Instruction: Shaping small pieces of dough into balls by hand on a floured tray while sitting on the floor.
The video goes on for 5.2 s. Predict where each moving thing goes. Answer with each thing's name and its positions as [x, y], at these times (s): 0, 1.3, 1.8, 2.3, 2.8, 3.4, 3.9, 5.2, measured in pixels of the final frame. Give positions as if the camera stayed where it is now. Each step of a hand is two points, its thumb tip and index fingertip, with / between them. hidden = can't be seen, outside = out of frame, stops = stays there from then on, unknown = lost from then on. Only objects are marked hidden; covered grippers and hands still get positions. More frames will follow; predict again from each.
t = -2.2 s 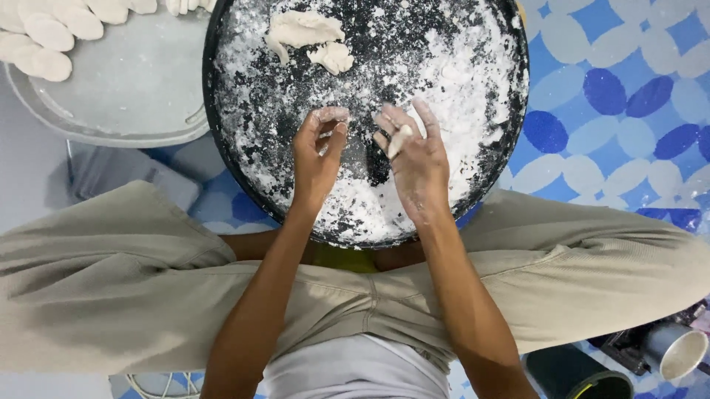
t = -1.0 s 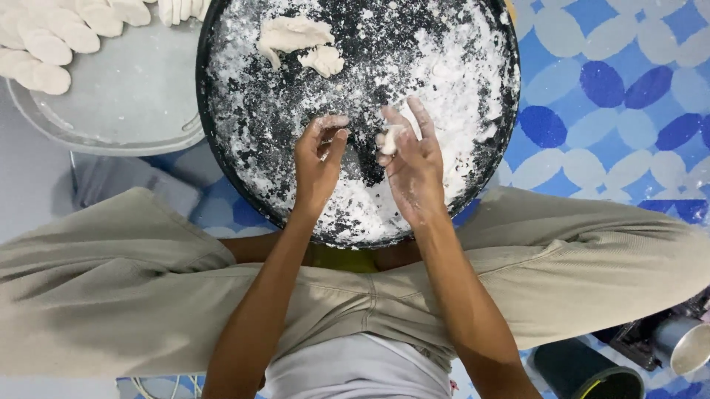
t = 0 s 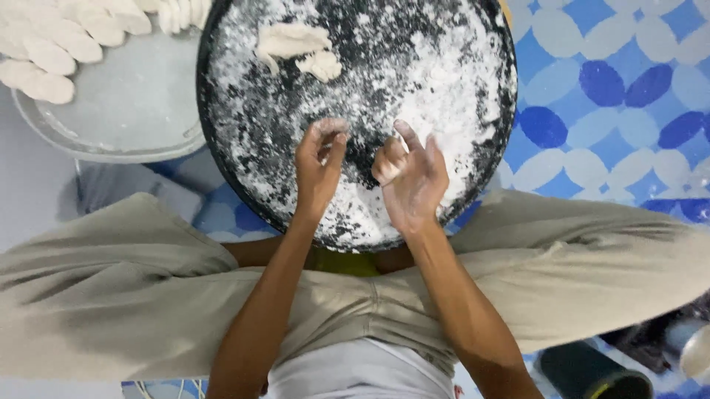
small white dough piece: [393, 170] [323, 165] [312, 162] [301, 160] [290, 158] [347, 167] [400, 175] [390, 165]
left hand: [343, 136]/[342, 121] [304, 138]/[322, 116] [305, 124]/[342, 121] [344, 160]/[351, 159] [231, 130]/[293, 128] [323, 126]/[363, 113] [388, 174]/[379, 148] [399, 177]/[387, 163]
right hand: [437, 137]/[401, 123] [342, 180]/[363, 132] [343, 193]/[362, 147] [343, 197]/[346, 153] [328, 209]/[341, 155] [391, 155]/[366, 133] [488, 108]/[425, 140] [478, 129]/[418, 105]

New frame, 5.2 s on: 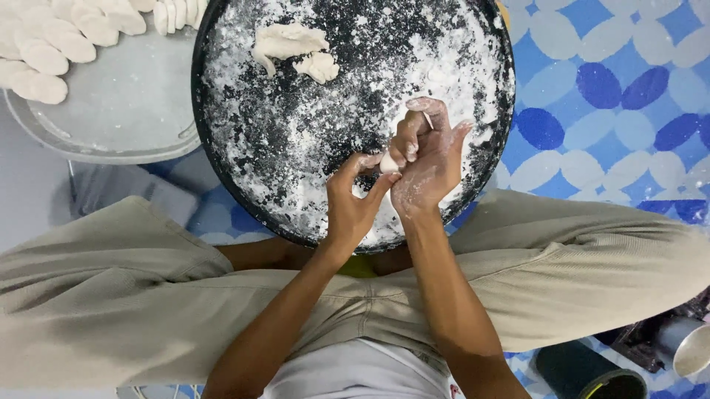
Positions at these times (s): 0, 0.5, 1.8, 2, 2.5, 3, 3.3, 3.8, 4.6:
small white dough piece: [389, 163] [383, 162] hidden hidden [395, 134] [396, 138] [406, 151] [398, 153] [353, 150]
left hand: [398, 175]/[386, 161] [381, 165]/[378, 146] [338, 163]/[313, 90] [298, 151]/[298, 96] [324, 130]/[331, 111] [334, 132]/[339, 119] [333, 132]/[338, 120] [338, 134]/[337, 119] [374, 132]/[362, 104]
right hand: [479, 126]/[418, 102] [459, 139]/[413, 97] [424, 162]/[374, 129] [460, 150]/[406, 129] [408, 129]/[401, 100] [414, 120]/[389, 98] [422, 124]/[409, 93] [412, 123]/[395, 97] [417, 150]/[358, 125]

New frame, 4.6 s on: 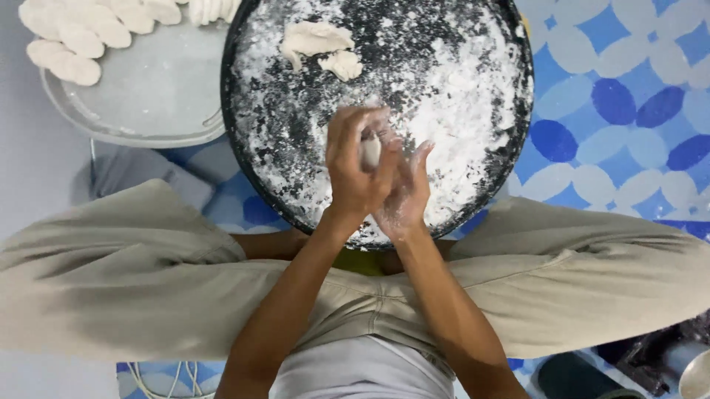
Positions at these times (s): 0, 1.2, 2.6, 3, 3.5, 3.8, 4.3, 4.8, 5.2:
small white dough piece: [371, 151] [386, 180] [375, 179] [421, 178] [424, 173] [420, 182] [394, 180] [370, 179] [371, 170]
left hand: [394, 134]/[384, 106] [404, 188]/[429, 126] [325, 143]/[360, 109] [366, 198]/[382, 139] [397, 180]/[406, 109] [413, 189]/[428, 112] [372, 152]/[372, 69] [276, 123]/[295, 55] [392, 175]/[378, 104]
right hand: [433, 154]/[376, 127] [447, 149]/[415, 109] [430, 198]/[404, 115] [496, 143]/[444, 58] [489, 145]/[466, 63] [482, 162]/[470, 71] [437, 250]/[438, 118] [413, 242]/[403, 126] [467, 169]/[446, 93]

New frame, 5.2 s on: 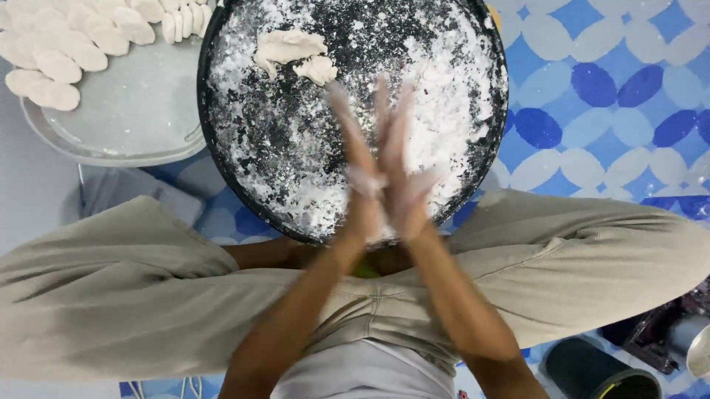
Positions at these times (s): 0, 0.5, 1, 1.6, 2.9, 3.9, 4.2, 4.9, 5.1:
small white dough piece: [343, 169] [346, 160] [348, 153] [368, 131] [395, 106] [427, 139] [398, 113] [403, 106] [384, 122]
left hand: [360, 171]/[341, 104] [370, 172]/[350, 102] [369, 143]/[364, 113] [357, 128]/[383, 127] [361, 169]/[362, 143] [356, 165]/[359, 151] [360, 148]/[354, 128] [367, 129]/[355, 93] [355, 131]/[345, 97]
right hand: [432, 160]/[408, 89] [425, 121]/[416, 59] [454, 87]/[402, 36] [423, 145]/[374, 89] [411, 99]/[419, 62] [481, 112]/[436, 125] [386, 116]/[407, 85] [396, 102]/[410, 73] [393, 105]/[402, 68]

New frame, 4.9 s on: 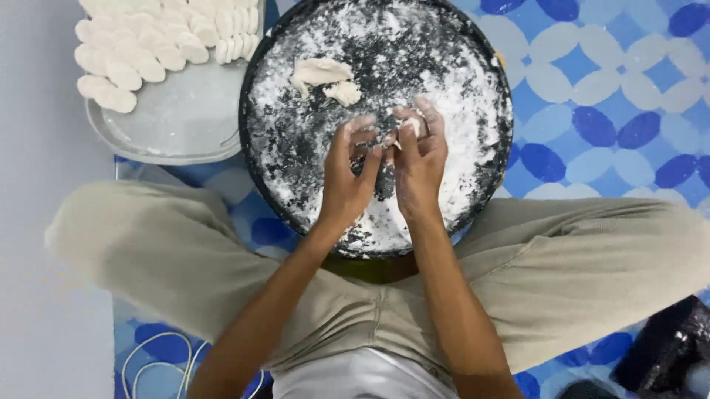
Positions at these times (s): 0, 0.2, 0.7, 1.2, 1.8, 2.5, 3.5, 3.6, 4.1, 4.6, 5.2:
small white dough piece: [410, 127] [393, 140] [390, 139] [378, 145] [372, 159] hidden hidden [377, 166] [374, 168] [371, 165] [368, 164]
left hand: [377, 143]/[369, 113] [367, 146]/[360, 117] [357, 135]/[353, 112] [351, 145]/[352, 124] [352, 165]/[352, 144] [362, 203]/[381, 155] [368, 208]/[386, 164] [372, 211]/[373, 166] [376, 230]/[374, 180] [364, 234]/[368, 170] [350, 219]/[377, 168]
right hand: [405, 123]/[418, 100] [402, 125]/[412, 95] [380, 137]/[401, 105] [395, 132]/[392, 114] [366, 164]/[373, 146] [389, 177]/[402, 134] [399, 185]/[401, 162] [398, 190]/[396, 167] [386, 194]/[382, 176] [377, 203]/[373, 190] [385, 209]/[378, 195]

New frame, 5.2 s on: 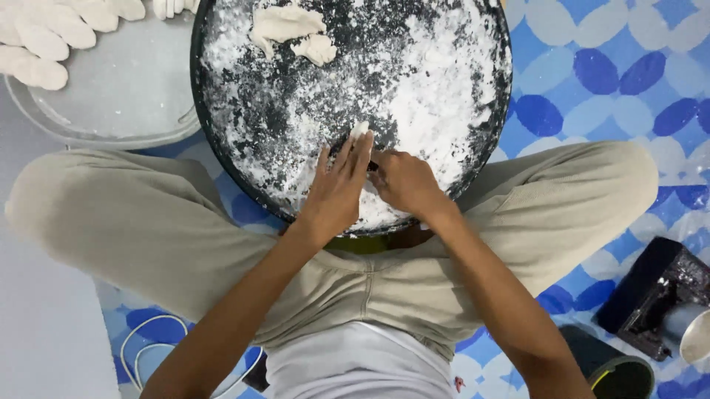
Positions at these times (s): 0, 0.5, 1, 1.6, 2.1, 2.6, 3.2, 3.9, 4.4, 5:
left hand: [343, 193]/[370, 135] [358, 198]/[365, 145] [374, 193]/[373, 151] [401, 203]/[374, 150] [358, 177]/[363, 144] [352, 169]/[369, 108] [376, 175]/[371, 123] [366, 192]/[368, 136] [358, 195]/[358, 128] [362, 183]/[363, 140]
right hand: [381, 178]/[373, 163] [389, 159]/[370, 130] [388, 155]/[364, 129] [384, 149]/[372, 134] [383, 158]/[366, 145] [385, 161]/[376, 147] [381, 167]/[379, 145] [370, 193]/[379, 132] [368, 190]/[367, 130] [388, 158]/[375, 95]

